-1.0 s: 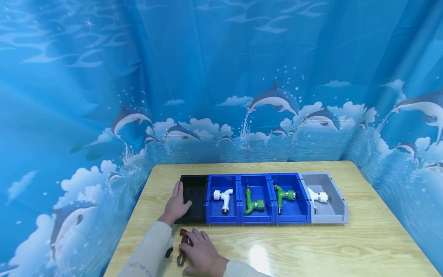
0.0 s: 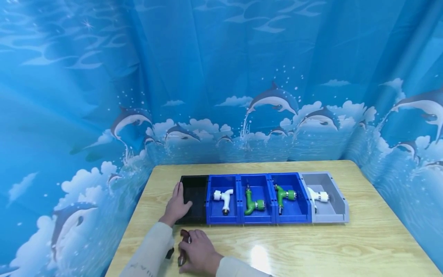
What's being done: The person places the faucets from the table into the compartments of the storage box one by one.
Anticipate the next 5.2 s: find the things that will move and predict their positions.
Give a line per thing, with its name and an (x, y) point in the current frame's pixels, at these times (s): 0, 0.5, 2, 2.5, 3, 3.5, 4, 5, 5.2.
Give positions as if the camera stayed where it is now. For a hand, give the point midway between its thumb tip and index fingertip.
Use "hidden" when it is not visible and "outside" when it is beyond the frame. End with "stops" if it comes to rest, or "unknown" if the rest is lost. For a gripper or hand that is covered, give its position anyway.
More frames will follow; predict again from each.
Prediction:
brown faucet: (184, 246) (184, 246) (195, 240) (196, 236) (198, 230) (198, 221) (197, 214) (196, 206) (196, 205)
right hand: (177, 261) (179, 261) (189, 251) (191, 246) (193, 239) (193, 230) (191, 222) (191, 213) (191, 212)

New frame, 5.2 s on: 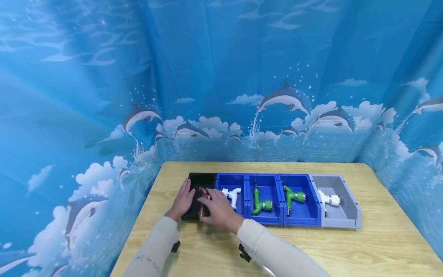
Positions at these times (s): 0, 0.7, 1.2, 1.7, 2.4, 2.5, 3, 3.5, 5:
brown faucet: (203, 202) (195, 200) (196, 198) (196, 199) (196, 197) (197, 196) (196, 195) (197, 195) (200, 193)

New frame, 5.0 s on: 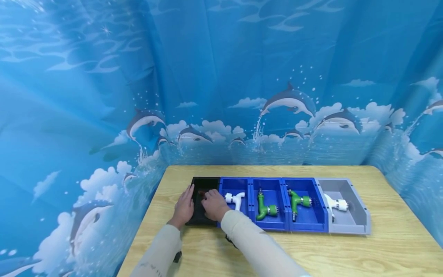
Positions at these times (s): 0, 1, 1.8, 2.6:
right hand: (204, 209) (206, 216) (214, 226) (260, 230)

